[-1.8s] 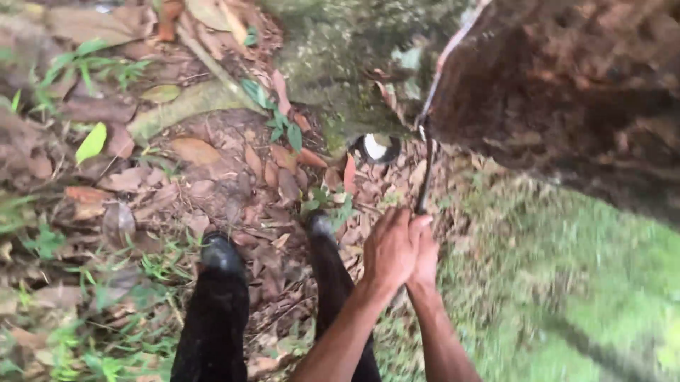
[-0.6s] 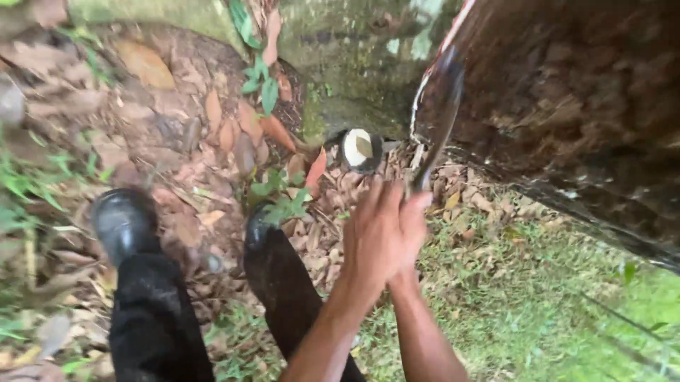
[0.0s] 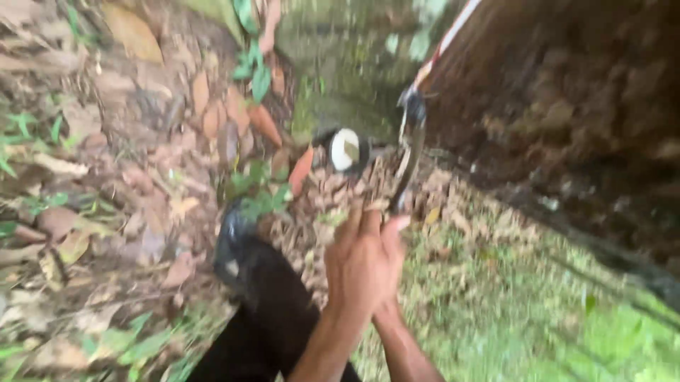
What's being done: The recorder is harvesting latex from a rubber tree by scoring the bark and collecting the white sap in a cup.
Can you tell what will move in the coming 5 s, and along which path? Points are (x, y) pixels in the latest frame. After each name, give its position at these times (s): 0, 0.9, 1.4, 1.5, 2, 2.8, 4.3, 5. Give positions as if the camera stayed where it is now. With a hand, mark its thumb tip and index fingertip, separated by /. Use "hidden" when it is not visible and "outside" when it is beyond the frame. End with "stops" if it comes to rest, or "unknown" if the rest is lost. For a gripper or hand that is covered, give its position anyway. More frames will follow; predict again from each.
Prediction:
curved tapping knife: (397, 204) (415, 189) (424, 205) (429, 170) (420, 202) (418, 195) (445, 174) (438, 151)
left hand: (403, 219)/(382, 222) (421, 208)/(405, 201) (425, 223)/(424, 216) (425, 196)/(425, 192) (431, 228)/(420, 217) (415, 216)/(417, 206) (447, 197)/(436, 192) (446, 189)/(434, 186)
right hand: (382, 223)/(363, 232) (398, 205)/(398, 208) (408, 221)/(412, 214) (403, 213)/(409, 209) (405, 201)/(413, 196) (398, 198)/(406, 188) (425, 203)/(428, 194) (442, 172)/(443, 170)

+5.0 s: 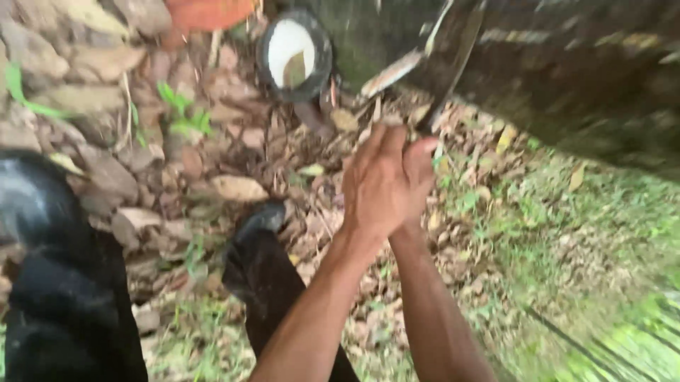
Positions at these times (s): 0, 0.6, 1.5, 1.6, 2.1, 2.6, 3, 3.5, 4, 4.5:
curved tapping knife: (427, 123) (412, 163) (423, 153) (430, 160) (439, 172) (444, 261) (420, 229) (225, 183) (365, 289) (303, 358)
stringy dried latex scrap: hidden hidden hidden hidden hidden (341, 78) (313, 137) (140, 191) outside (307, 140)
left hand: (435, 146)/(409, 141) (416, 175)/(397, 160) (430, 175)/(415, 171) (437, 175)/(418, 172) (436, 188)/(432, 192) (407, 91)/(406, 52) (342, 169)/(326, 155) (186, 218)/(168, 201) (13, 149)/outside (319, 146)/(330, 136)
right hand: (380, 182)/(379, 185) (385, 163)/(380, 168) (416, 178)/(398, 188) (421, 171)/(400, 179) (421, 189)/(422, 200) (426, 278)/(404, 274) (386, 233)/(395, 239) (232, 202)/(229, 207) (327, 298)/(335, 297) (256, 370)/(267, 371)

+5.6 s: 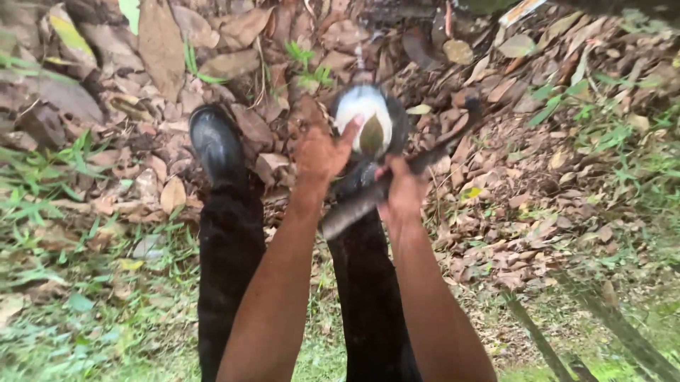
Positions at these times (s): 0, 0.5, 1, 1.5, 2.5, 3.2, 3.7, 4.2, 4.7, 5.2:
curved tapping knife: (420, 162) (397, 228) (395, 247) (420, 197) (483, 170) (492, 173) (485, 184) (448, 196) stops
black latex collection cup: (369, 122) (345, 176) (339, 187) (365, 193) (429, 169) (452, 177) (434, 184) (384, 184) (381, 179) (383, 178)
small olive-brown leaf: (371, 136) (345, 184) (334, 192) (373, 203) (356, 136) (279, 70) stops
stringy dried latex scrap: (310, 111) (297, 176) (286, 180) (305, 192) (345, 160) (338, 191) (379, 187) stops
left hand: (361, 118)/(303, 98) (324, 184)/(308, 179) (316, 196)/(296, 176) (352, 195)/(333, 184) (381, 160)/(366, 171) (349, 187)/(348, 172) (393, 191)/(391, 186) (400, 199)/(396, 193) (383, 214)/(368, 152) (369, 205)/(364, 151)
right hand: (391, 156)/(393, 157) (395, 238)/(378, 244) (373, 258)/(390, 255) (387, 221)/(399, 213) (458, 196)/(470, 184) (478, 203)/(493, 187) (466, 204)/(477, 191) (409, 215)/(425, 209) (405, 213)/(418, 205) (404, 207)/(420, 206)

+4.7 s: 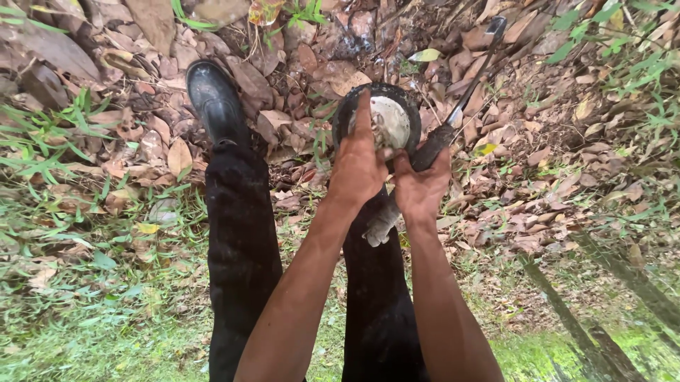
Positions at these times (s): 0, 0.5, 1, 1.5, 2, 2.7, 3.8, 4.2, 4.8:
curved tapping knife: (445, 133) (448, 133) (446, 131) (449, 129) (457, 121) (458, 121) (478, 59) (475, 90) outside
black latex collection cup: (378, 125) (380, 123) (376, 119) (380, 110) (383, 94) (387, 93) outside outside outside
stringy dried latex scrap: (377, 129) (377, 127) (374, 122) (366, 113) (373, 89) (376, 79) hidden hidden hidden
left hand: (378, 159)/(359, 91) (364, 150)/(356, 91) (375, 140)/(365, 95) (376, 128)/(354, 101) (375, 119)/(372, 66) (368, 119)/(355, 65) outside outside outside
right hand: (402, 158)/(416, 148) (400, 151)/(418, 149) (396, 148)/(412, 145) (401, 142)/(415, 139) (403, 129)/(420, 130) (407, 125)/(423, 129) (439, 57)/(449, 61) (434, 90)/(440, 97) outside

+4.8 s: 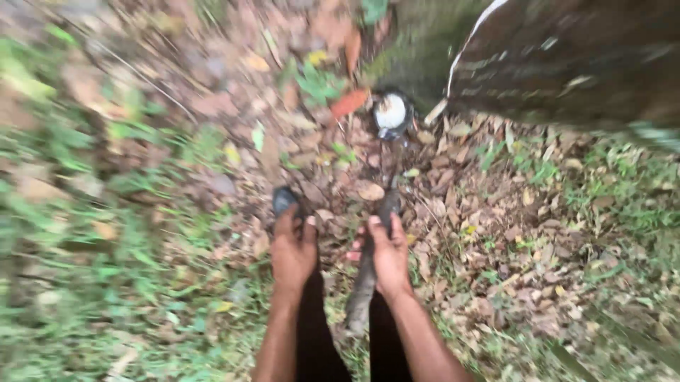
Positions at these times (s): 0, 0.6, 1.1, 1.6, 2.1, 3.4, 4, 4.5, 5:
curved tapping knife: (389, 207) hidden hidden hidden hidden outside outside outside outside

